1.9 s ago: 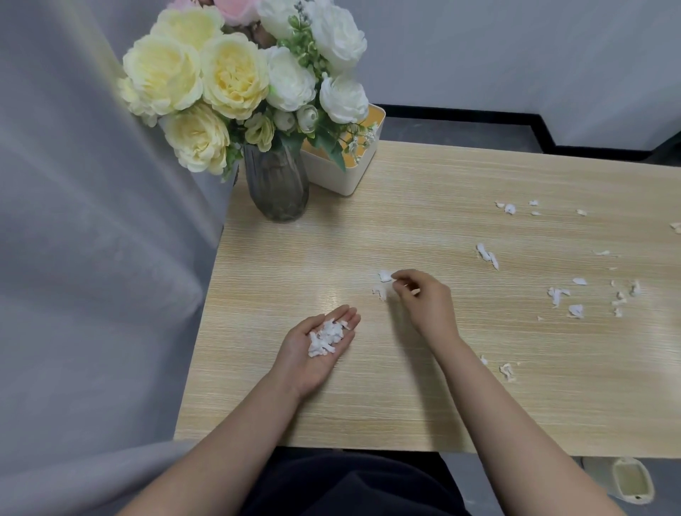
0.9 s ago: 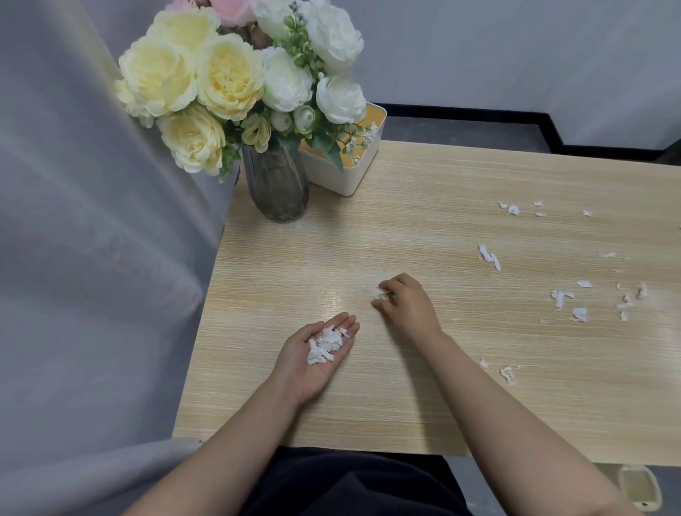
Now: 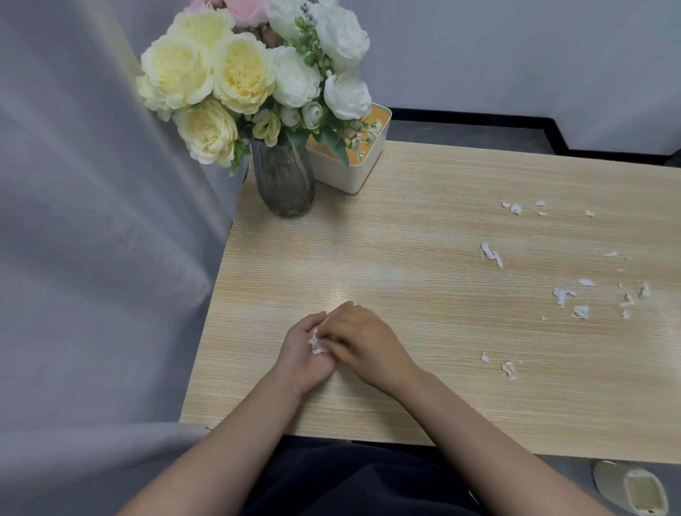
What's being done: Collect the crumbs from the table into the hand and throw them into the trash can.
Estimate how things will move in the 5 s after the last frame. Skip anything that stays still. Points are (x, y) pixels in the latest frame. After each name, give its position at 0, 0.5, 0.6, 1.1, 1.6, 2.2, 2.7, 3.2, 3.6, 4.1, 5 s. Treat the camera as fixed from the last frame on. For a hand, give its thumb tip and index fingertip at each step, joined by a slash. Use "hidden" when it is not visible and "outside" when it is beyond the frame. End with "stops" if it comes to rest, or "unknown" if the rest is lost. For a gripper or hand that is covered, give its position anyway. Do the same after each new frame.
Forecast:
pile of white paper scraps: (317, 343) (302, 333) (289, 333) (251, 341) (254, 342) (253, 342) (255, 343) (301, 335) (373, 316) (459, 315) (497, 308)
left hand: (330, 319)/(353, 310) (301, 320)/(320, 304) (288, 321)/(307, 304) (254, 327)/(267, 301) (258, 322)/(274, 304) (256, 323)/(273, 304) (261, 322)/(275, 306) (308, 316)/(321, 301) (371, 301)/(393, 288) (463, 289)/(487, 277) (494, 294)/(511, 277)
right hand: (323, 340)/(319, 339) (351, 305)/(347, 298) (370, 297)/(366, 291) (352, 315)/(352, 314) (293, 314)/(291, 314) (311, 309)/(306, 304) (314, 325)/(313, 321) (349, 308)/(348, 311) (398, 287)/(396, 287) (471, 302)/(464, 305) (527, 322)/(519, 319)

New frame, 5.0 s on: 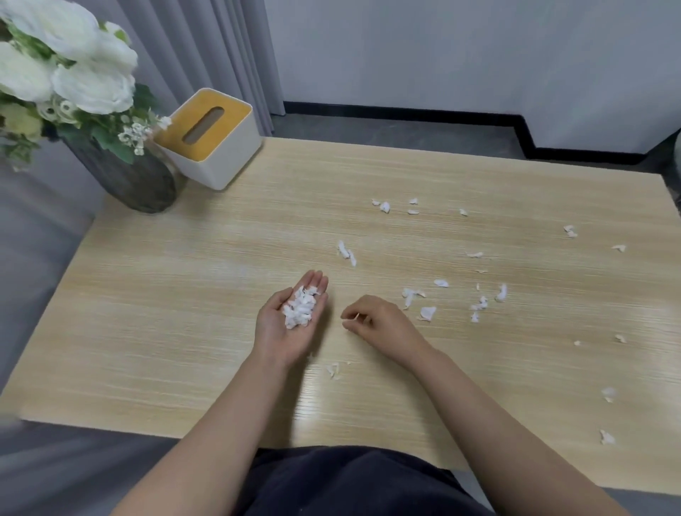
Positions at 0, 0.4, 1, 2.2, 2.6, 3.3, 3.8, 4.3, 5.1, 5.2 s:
pile of white paper scraps: (300, 306) (279, 327) (273, 341) (259, 366) (260, 372) (250, 393) (231, 407) (247, 395) (277, 383) (274, 387)
left hand: (299, 292)/(319, 275) (282, 310)/(297, 293) (274, 326)/(291, 310) (266, 346)/(282, 329) (259, 354)/(280, 336) (255, 370)/(277, 356) (235, 385)/(258, 374) (248, 375)/(272, 365) (276, 365)/(302, 354) (277, 369)/(302, 357)
right hand: (344, 322)/(341, 318) (327, 373)/(327, 355) (300, 322)/(296, 322) (335, 363)/(335, 361) (322, 356)/(319, 358) (302, 347)/(296, 341) (308, 362)/(311, 349) (319, 330)/(317, 329) (337, 350)/(331, 343) (349, 365)/(342, 359)

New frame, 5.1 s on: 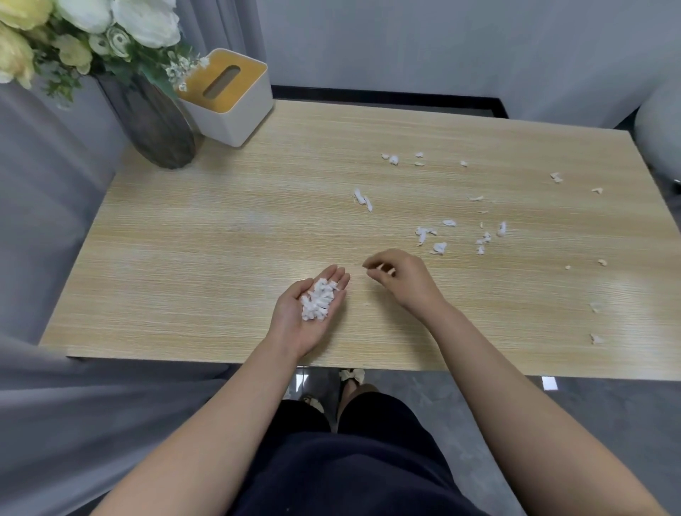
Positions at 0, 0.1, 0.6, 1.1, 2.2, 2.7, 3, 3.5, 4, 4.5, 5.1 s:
pile of white paper scraps: (318, 299) (317, 301) (317, 306) (322, 303) (301, 287) (297, 298) (306, 293) (315, 276) (331, 237) (335, 227) (335, 223)
thin white paper strip: (368, 204) (368, 204) (368, 204) (368, 204) (368, 204) (368, 204) (368, 204) (368, 204) (368, 204) (370, 203) (338, 204)
left hand: (317, 284)/(340, 273) (319, 286)/(340, 274) (318, 292)/(340, 279) (321, 288)/(345, 276) (301, 273)/(319, 259) (297, 283)/(317, 269) (303, 278)/(323, 265) (312, 263)/(334, 252) (329, 225)/(348, 214) (334, 216)/(349, 206) (337, 209)/(349, 201)
right hand: (369, 271)/(363, 266) (377, 289)/(370, 286) (369, 300)/(368, 304) (365, 282)/(364, 284) (378, 280)/(375, 279) (352, 284)/(349, 287) (335, 265)/(334, 265) (347, 251)/(344, 250) (383, 207)/(380, 203) (374, 202)/(373, 206) (340, 212)/(338, 216)

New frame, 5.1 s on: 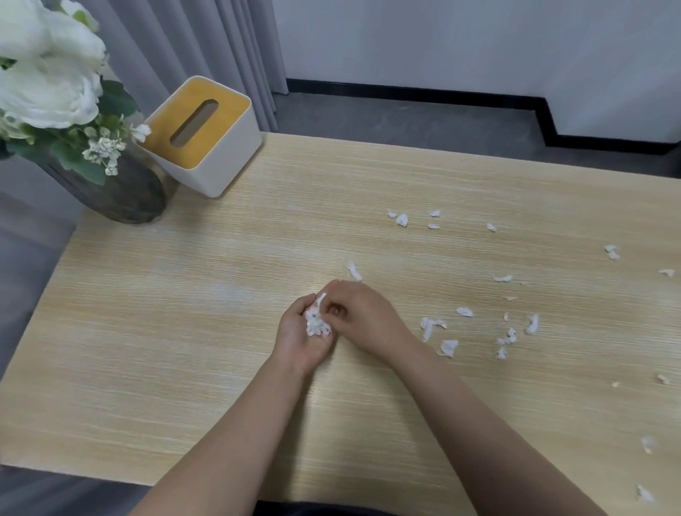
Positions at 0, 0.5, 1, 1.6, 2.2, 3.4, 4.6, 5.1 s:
pile of white paper scraps: (316, 320) (316, 303) (305, 299) (328, 297) (347, 284) (346, 291) (346, 291) (335, 296)
long white paper scrap: (353, 271) (353, 271) (348, 271) (321, 286) hidden hidden hidden hidden
crumpled white paper scrap: (402, 220) (402, 220) (402, 220) (402, 220) (402, 220) (356, 262) hidden hidden
left hand: (321, 300)/(336, 291) (319, 288)/(340, 276) (304, 285)/(326, 273) (338, 268)/(350, 260) (358, 268)/(369, 256) (356, 272)/(366, 268) (359, 279)/(370, 262) (335, 285)/(359, 270)
right hand: (322, 312)/(320, 314) (348, 260)/(345, 252) (352, 267)/(346, 267) (323, 282)/(318, 279) (401, 228)/(402, 215) (356, 263)/(352, 258) (392, 217)/(396, 209) (393, 218)/(391, 221)

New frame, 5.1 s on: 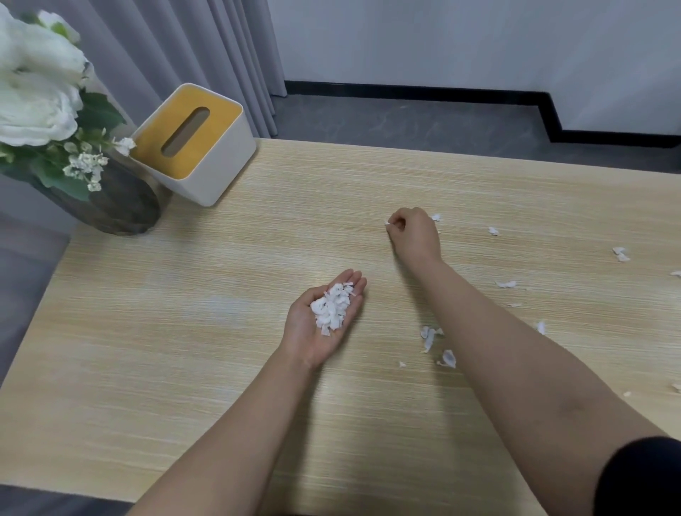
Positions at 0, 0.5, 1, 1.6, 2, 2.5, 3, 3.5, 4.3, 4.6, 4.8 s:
pile of white paper scraps: (332, 306) (340, 315) (351, 324) (398, 306) (390, 307) (392, 311) (418, 337) (432, 326) (421, 315) (407, 323) (412, 337)
small white paper scrap: (387, 222) (364, 283) (373, 312) hidden hidden hidden hidden hidden hidden hidden hidden
pair of small white paper scraps: (436, 218) (436, 218) (436, 218) (436, 218) (433, 225) (436, 232) (425, 318) (436, 303) hidden hidden hidden
small white paper scrap: (494, 231) (494, 231) (494, 231) (494, 231) (494, 231) (494, 231) (494, 231) (494, 231) (491, 230) (487, 235) (467, 254)
left hand: (332, 295)/(356, 279) (352, 301)/(365, 282) (353, 310)/(380, 294) (416, 294)/(419, 272) (409, 293)/(411, 274) (397, 297)/(417, 279) (421, 314)/(434, 309) (439, 304)/(459, 300) (442, 302)/(439, 280) (427, 310)/(425, 284) (433, 324)/(431, 299)
right hand: (392, 223)/(389, 226) (367, 279)/(365, 275) (379, 303)/(374, 296) (445, 227)/(445, 213) (435, 229)/(434, 221) (445, 232)/(438, 233) (434, 320)/(424, 316) (451, 305)/(440, 302) (492, 234)/(493, 227) (496, 236)/(487, 235) (471, 255)/(464, 250)

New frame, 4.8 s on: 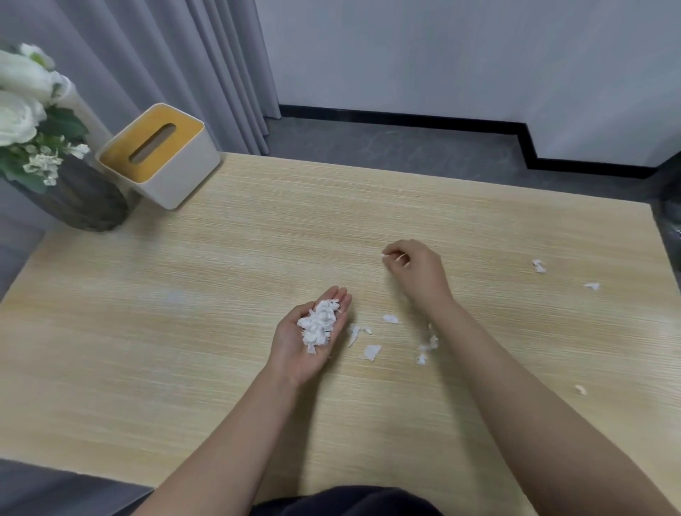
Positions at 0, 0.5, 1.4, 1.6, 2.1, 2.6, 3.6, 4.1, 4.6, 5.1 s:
pile of white paper scraps: (318, 323) (311, 364) (252, 399) (258, 403) (276, 402) (282, 393) (288, 387) (296, 385) (314, 362) (313, 374)
small white paper scrap: (384, 256) (327, 338) hidden hidden hidden hidden hidden hidden hidden hidden
jagged white paper scrap: (354, 332) (354, 332) (354, 332) (354, 332) (354, 332) (354, 332) (342, 321) (287, 395) hidden hidden
left hand: (330, 310)/(344, 293) (325, 351)/(336, 336) (256, 397)/(280, 354) (263, 400)/(287, 358) (283, 388)/(303, 359) (289, 395)/(309, 352) (298, 383)/(316, 351) (316, 347)/(333, 330) (320, 345)/(340, 325) (326, 372)/(343, 335)
right hand: (387, 257)/(382, 254) (329, 335)/(320, 330) (331, 355)/(327, 353) (330, 353)/(325, 359) (292, 386)/(289, 382) (360, 329)/(368, 314) (343, 318)/(338, 314) (298, 377)/(288, 378) (357, 333)/(345, 322) (366, 355)/(369, 340)

